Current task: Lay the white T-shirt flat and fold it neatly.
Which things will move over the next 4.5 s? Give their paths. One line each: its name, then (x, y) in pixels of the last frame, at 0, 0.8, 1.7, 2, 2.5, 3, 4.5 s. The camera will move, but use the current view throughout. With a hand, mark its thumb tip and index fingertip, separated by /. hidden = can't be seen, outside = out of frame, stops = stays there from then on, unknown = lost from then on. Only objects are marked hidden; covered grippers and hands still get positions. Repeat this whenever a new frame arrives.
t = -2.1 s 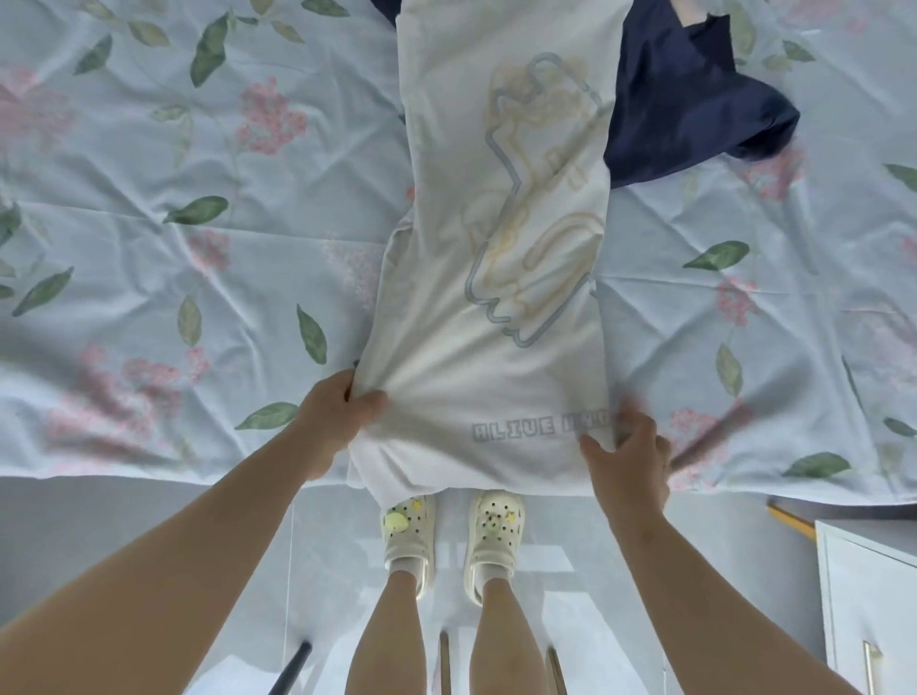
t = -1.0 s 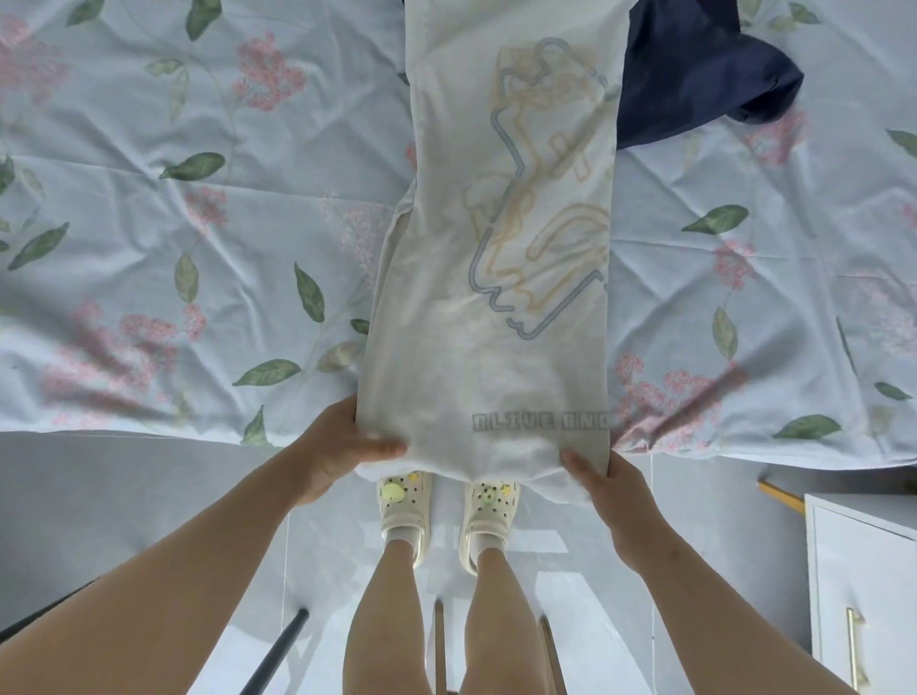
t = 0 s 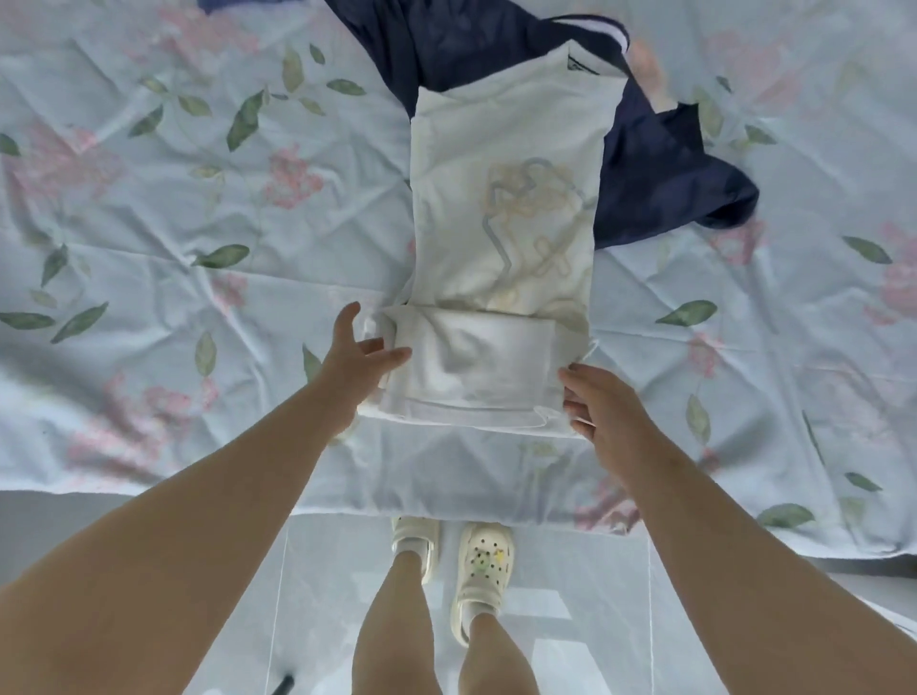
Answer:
white printed T-shirt: (499, 258) (495, 193) (509, 332) (508, 324) (549, 246) (531, 221) (771, 345)
left hand: (408, 348)/(357, 303) (368, 64)/(387, 84) (444, 374)/(434, 362) (455, 305)/(443, 293) (455, 158)/(448, 175) (408, 163)/(412, 198) (822, 179)/(806, 190)
right hand: (557, 372)/(564, 377) (668, 77)/(642, 79) (553, 413)/(559, 411) (564, 327)/(571, 326) (682, 197)/(648, 212) (697, 246)/(688, 220) outside

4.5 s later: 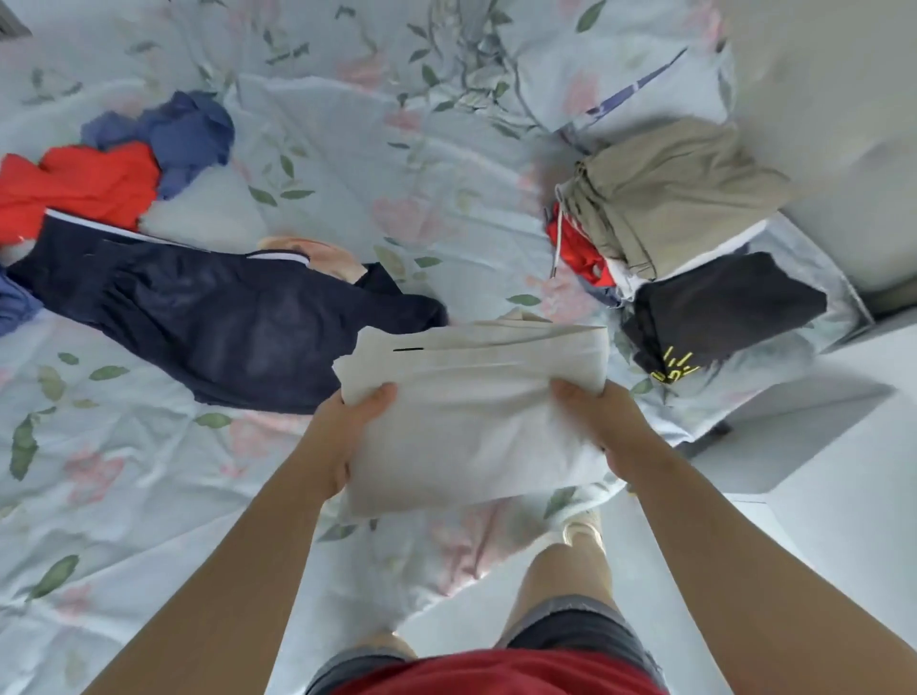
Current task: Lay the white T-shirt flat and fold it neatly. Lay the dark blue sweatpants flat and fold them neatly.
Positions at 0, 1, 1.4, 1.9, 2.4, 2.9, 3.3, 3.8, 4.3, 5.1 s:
white printed T-shirt: (476, 418) (713, 335) (713, 335) (713, 335) hidden hidden hidden hidden hidden hidden
dark blue sweatpants with white stripes: (236, 322) (236, 322) (236, 322) (236, 322) (257, 321) (124, 265) (63, 248) (173, 271) (155, 271) (280, 285)
pink T-shirt: (318, 258) (318, 258) (318, 258) (318, 258) (318, 258) (276, 363) (304, 321) outside hidden hidden
left hand: (392, 383)/(394, 384) (652, 300)/(639, 285) (466, 336)/(464, 323) (301, 418)/(303, 401) (301, 387)/(309, 377) (216, 245)/(226, 249) (186, 162)/(207, 220) outside outside (66, 182)/(112, 190)
right hand: (554, 376)/(560, 386) (757, 277)/(756, 273) (548, 304)/(546, 293) (386, 389)/(387, 376) (378, 401)/(378, 389) (286, 301)/(292, 238) (301, 194)/(324, 196) outside (170, 200)/(148, 160) (219, 3)/outside

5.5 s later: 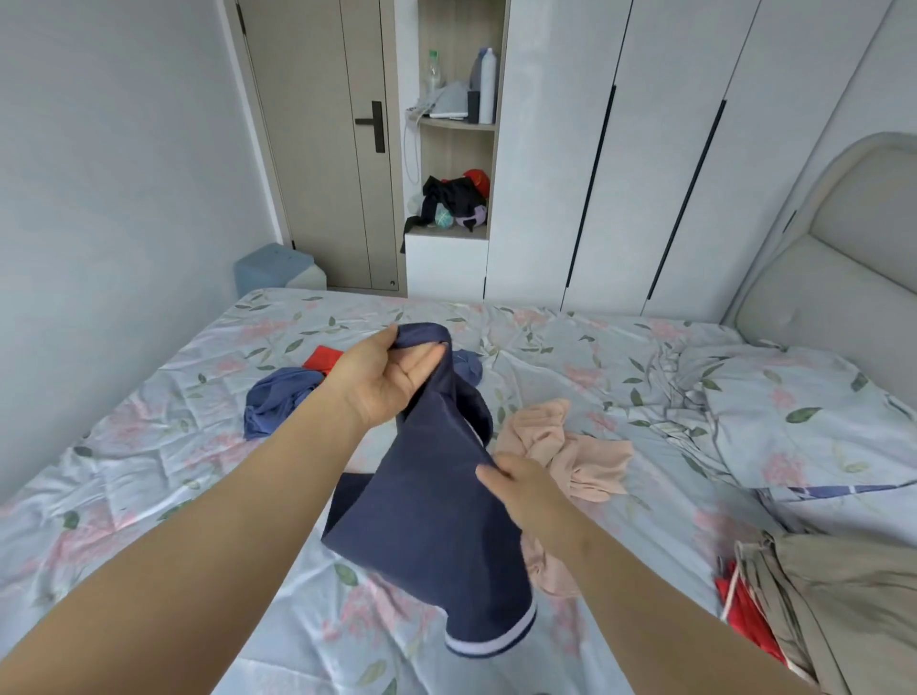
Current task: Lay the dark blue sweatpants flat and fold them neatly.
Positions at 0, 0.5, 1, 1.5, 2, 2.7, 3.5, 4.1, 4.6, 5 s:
dark blue sweatpants with white stripes: (437, 509) (475, 468) (475, 531) (485, 524) (445, 535) (504, 437) (498, 390) (492, 503) (459, 482) (449, 422)
left hand: (399, 324)/(422, 326) (433, 422)/(442, 436) (439, 362)/(454, 365) (484, 463)/(497, 436) (478, 445)/(475, 415) (417, 327)/(410, 339) (386, 258)/(395, 255) (476, 336)/(480, 333) (437, 327)/(445, 291) (410, 262)/(432, 270)
right hand: (475, 466)/(492, 488) (549, 331)/(546, 328) (468, 436)/(476, 405) (530, 394)/(503, 395) (465, 417)/(470, 382) (596, 242)/(595, 241) (658, 169)/(652, 184) (500, 352)/(486, 327) (506, 329)/(516, 284) (492, 246)/(490, 227)

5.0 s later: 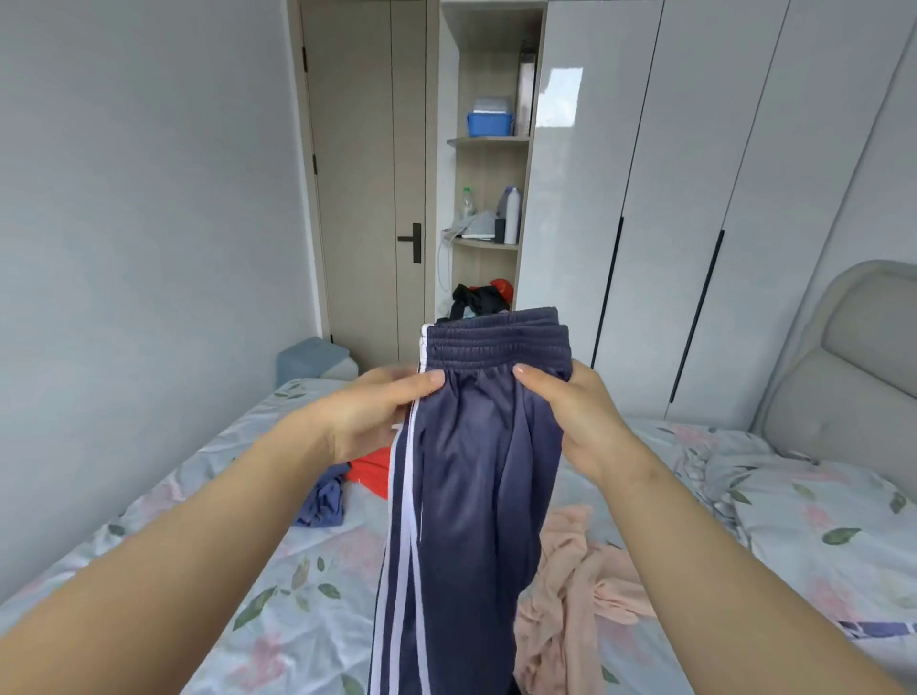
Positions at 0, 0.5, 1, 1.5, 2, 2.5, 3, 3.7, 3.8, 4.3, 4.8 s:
dark blue sweatpants with white stripes: (470, 516) (468, 447) (445, 505) (382, 414) (319, 319) outside outside outside stops
left hand: (445, 380)/(461, 385) (382, 246)/(383, 276) (359, 343)/(372, 359) (280, 229)/(291, 232) (176, 143)/(202, 158) (231, 567)/(253, 567) outside outside outside outside outside
right hand: (510, 368)/(508, 354) (522, 258)/(511, 274) (487, 355)/(500, 370) (414, 241)/(406, 233) (407, 187)/(394, 173) (456, 559)/(441, 557) outside outside outside outside outside

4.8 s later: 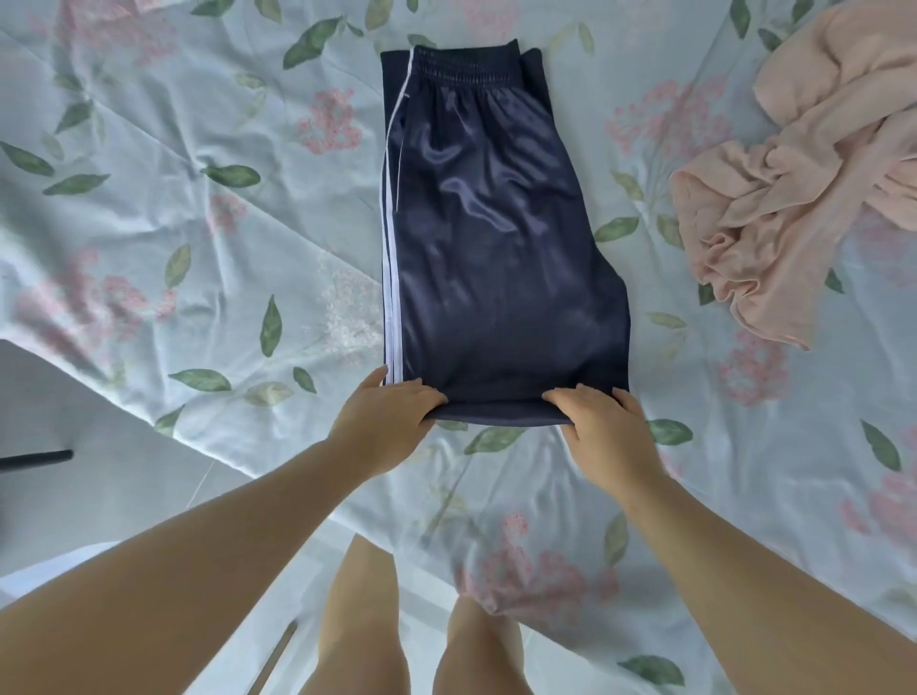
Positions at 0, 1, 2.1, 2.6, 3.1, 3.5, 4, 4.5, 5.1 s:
dark blue sweatpants with white stripes: (502, 251) (473, 258) (459, 272) (656, 390) outside outside outside outside outside
left hand: (439, 401)/(450, 388) (423, 103)/(419, 45) (425, 234)/(420, 249) (594, 311)/(588, 346) outside outside outside outside outside
right hand: (563, 408)/(544, 382) (551, 180)/(629, 140) (506, 280)/(508, 282) (775, 400)/(733, 377) outside outside outside outside outside

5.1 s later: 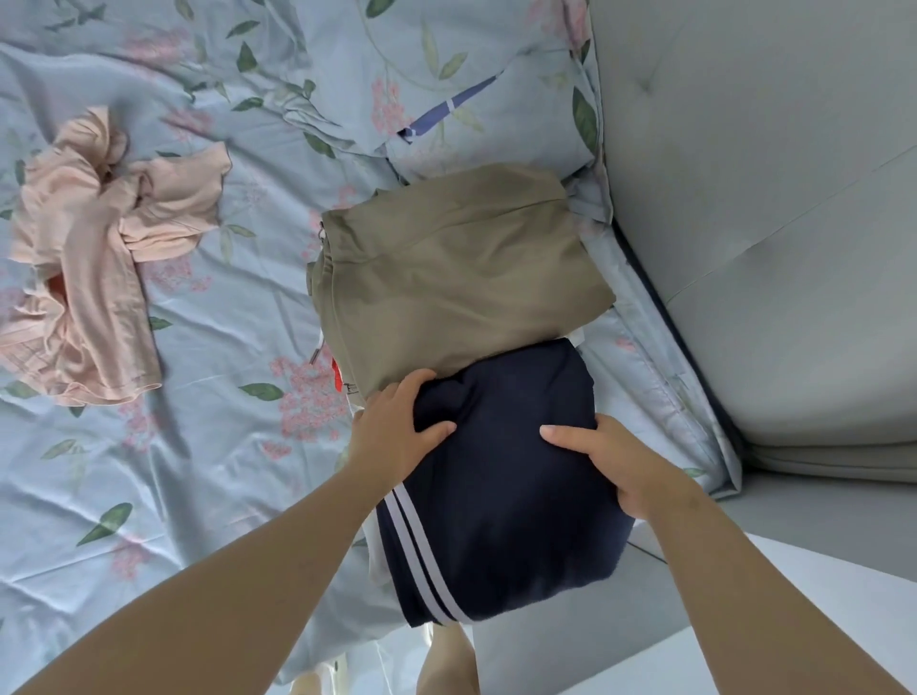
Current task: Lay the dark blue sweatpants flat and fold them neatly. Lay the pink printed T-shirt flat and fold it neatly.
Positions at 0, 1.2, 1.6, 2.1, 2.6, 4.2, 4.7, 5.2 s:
dark blue sweatpants with white stripes: (502, 487) (461, 270) (462, 268) (465, 271) (465, 271) (465, 271) (465, 271) hidden
pink T-shirt: (97, 258) (97, 258) (97, 258) (97, 258) (97, 258) (97, 258) (151, 402) (90, 486)
left hand: (452, 416)/(432, 369) (375, 287)/(356, 266) (450, 328)/(421, 263) (439, 345)/(394, 291) (315, 395)/(306, 347) (47, 497)/(69, 479) (49, 486)/(48, 479) outside
right hand: (534, 430)/(531, 419) (527, 275)/(531, 274) (479, 278)/(482, 239) (475, 323)/(498, 293) (365, 352)/(371, 319) (134, 493)/(156, 469) (150, 473)/(136, 465) (54, 595)/(66, 576)

